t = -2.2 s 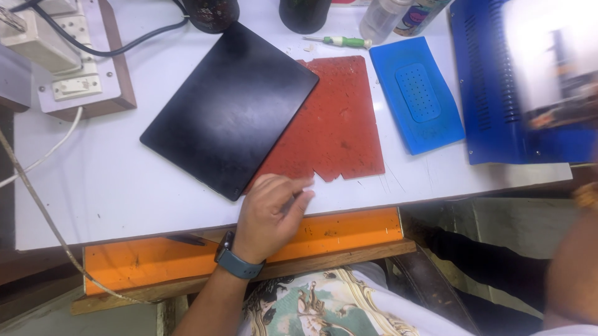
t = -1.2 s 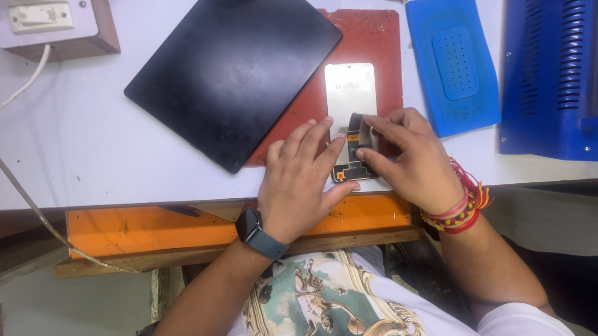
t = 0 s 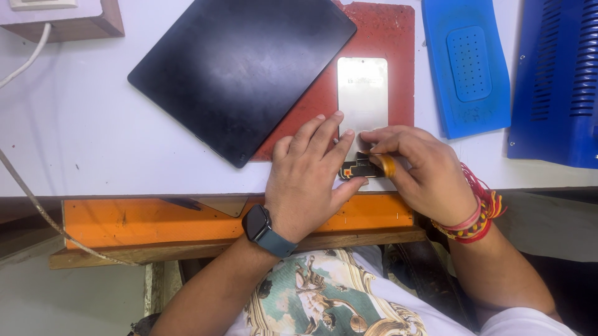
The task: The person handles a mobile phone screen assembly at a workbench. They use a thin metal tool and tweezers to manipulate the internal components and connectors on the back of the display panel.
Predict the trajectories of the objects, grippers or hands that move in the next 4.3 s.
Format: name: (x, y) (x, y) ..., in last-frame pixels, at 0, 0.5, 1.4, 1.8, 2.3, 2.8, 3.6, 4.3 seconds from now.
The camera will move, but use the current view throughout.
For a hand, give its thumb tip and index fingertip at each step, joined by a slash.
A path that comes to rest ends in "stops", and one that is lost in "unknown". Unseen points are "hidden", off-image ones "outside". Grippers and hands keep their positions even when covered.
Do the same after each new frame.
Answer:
phone display panel with orange flex cable: (363, 118) (364, 118) (365, 119) (364, 121) (364, 120) (363, 121) (367, 116) (386, 124)
left hand: (362, 184)/(349, 134) (363, 184)/(351, 135) (363, 185)/(351, 134) (363, 185)/(350, 135) (363, 186)/(352, 136) (363, 187)/(350, 136) (348, 177)/(361, 162) (240, 213)/(238, 192)
right hand: (387, 159)/(380, 151) (377, 162)/(377, 140) (383, 164)/(385, 156) (383, 170)/(385, 160) (388, 174)/(387, 165) (387, 177)/(387, 170) (386, 189)/(403, 154) (392, 179)/(402, 161)

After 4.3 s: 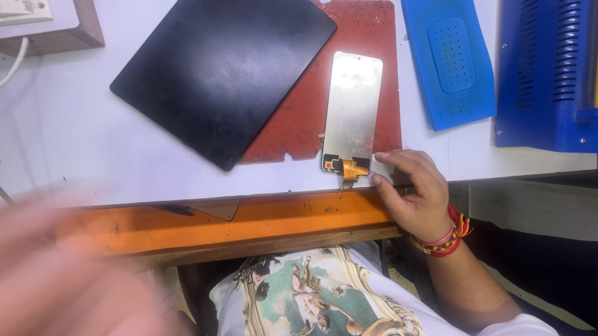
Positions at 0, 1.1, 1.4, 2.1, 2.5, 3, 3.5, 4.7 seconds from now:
phone display panel with orange flex cable: (352, 112) (352, 112) (352, 112) (352, 112) (352, 112) (341, 124) stops
metal tweezers: hidden hidden hidden hidden (510, 147) (462, 224) (493, 257) (366, 169)
left hand: (219, 210)/(213, 188) (101, 244)/(75, 227) (98, 246)/(70, 229) (156, 242)/(128, 225) (317, 202)/(324, 180) (341, 177)/(343, 166) (341, 163)/(340, 160) (332, 191)/(330, 160)
right hand: (375, 175)/(383, 157) (390, 157)/(391, 140) (425, 8)/outside (476, 38)/(468, 37) (523, 155)/(517, 155) (473, 221)/(454, 219) (460, 246)/(429, 236) (361, 181)/(378, 179)

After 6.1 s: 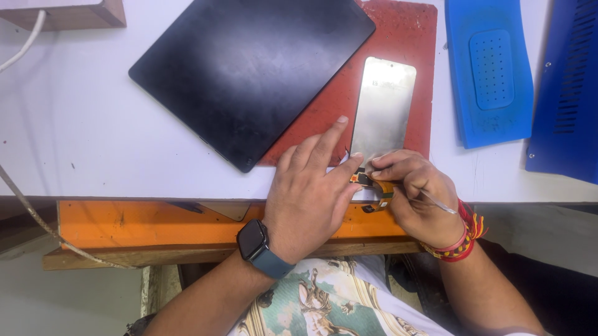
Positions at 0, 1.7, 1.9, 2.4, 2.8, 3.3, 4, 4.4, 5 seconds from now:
metal tweezers: (425, 195) (409, 212) (406, 204) (396, 189) (396, 213) (422, 222) (444, 211) (425, 199) (414, 202)
left hand: (357, 189)/(358, 158) (357, 190)/(358, 160) (358, 189)/(359, 159) (356, 189)/(357, 159) (355, 190)/(359, 160) (358, 183)/(372, 155) (355, 182)/(365, 172) (351, 180)/(362, 174) (347, 179)/(360, 167)
right hand: (397, 188)/(412, 191) (376, 186)/(403, 196) (386, 189)/(403, 186) (389, 188)/(396, 182) (383, 195)/(395, 196) (371, 196)/(407, 203) (390, 188)/(422, 200) (383, 186)/(415, 196) (376, 187)/(407, 194)

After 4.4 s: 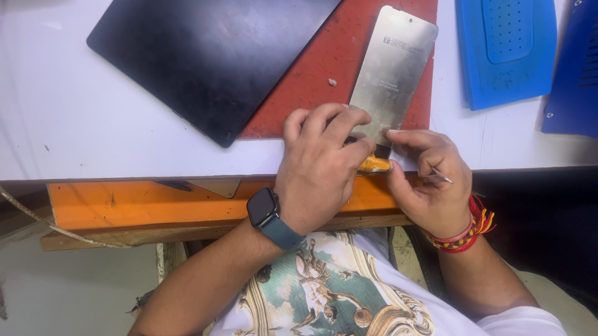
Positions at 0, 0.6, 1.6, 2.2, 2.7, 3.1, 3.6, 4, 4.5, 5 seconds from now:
metal tweezers: (435, 173) (424, 177) (422, 175) stops
left hand: (357, 154)/(369, 148) (353, 154)/(366, 141) (352, 157)/(363, 136) (353, 161)/(356, 152) (355, 164)/(359, 153) (348, 154)/(362, 121) (346, 161)/(352, 143) (351, 161)/(359, 148) (357, 166)/(361, 151) (357, 168)/(362, 150)

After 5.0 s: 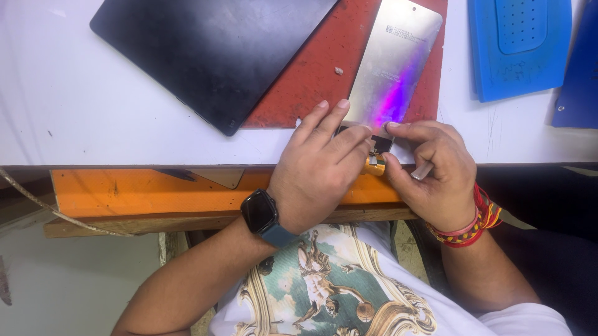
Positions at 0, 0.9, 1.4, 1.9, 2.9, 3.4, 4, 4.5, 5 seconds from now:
phone display panel with orange flex cable: (392, 71) (391, 72) (393, 73) (397, 76) (385, 71) (385, 65) (380, 66) stops
metal tweezers: (424, 169) (422, 171) (423, 171) (423, 168) (411, 152) (413, 150) (408, 158) stops
left hand: (362, 159)/(367, 141) (353, 164)/(356, 149) (354, 161)/(359, 145) (366, 158)/(373, 143) (349, 145)/(361, 135) (343, 152)/(359, 135) (334, 160)/(346, 145) (328, 161)/(339, 146) (327, 161)/(340, 146)
right hand: (386, 153)/(424, 163) (384, 155)/(421, 166) (385, 154)/(421, 166) (387, 156)/(422, 163) (377, 149)/(413, 149) (375, 144)/(415, 148) (367, 146)/(411, 153) stops

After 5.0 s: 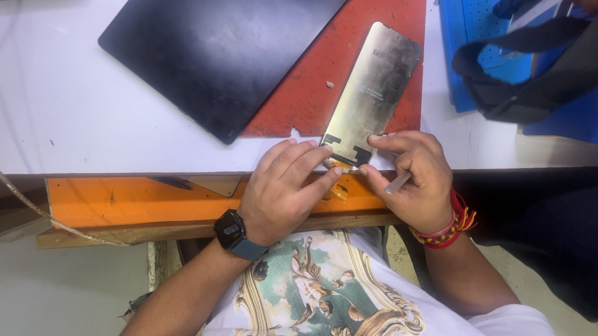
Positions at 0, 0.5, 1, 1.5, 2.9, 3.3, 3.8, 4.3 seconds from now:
metal tweezers: (401, 179) (402, 178) (401, 179) (403, 180) (397, 169) (396, 160) (402, 147) (405, 145)
left hand: (325, 183)/(336, 169) (325, 184)/(337, 169) (323, 184)/(334, 169) (330, 171)/(352, 146) (345, 162)/(358, 141) (340, 155)/(349, 148) (344, 149)/(348, 146) (348, 145)/(360, 103)
right hand: (364, 166)/(401, 175) (364, 164)/(402, 171) (363, 162)/(402, 171) (364, 163)/(403, 172) (368, 155)/(392, 164) (367, 156)/(379, 151) (366, 150)/(383, 141) (376, 154)/(386, 136)

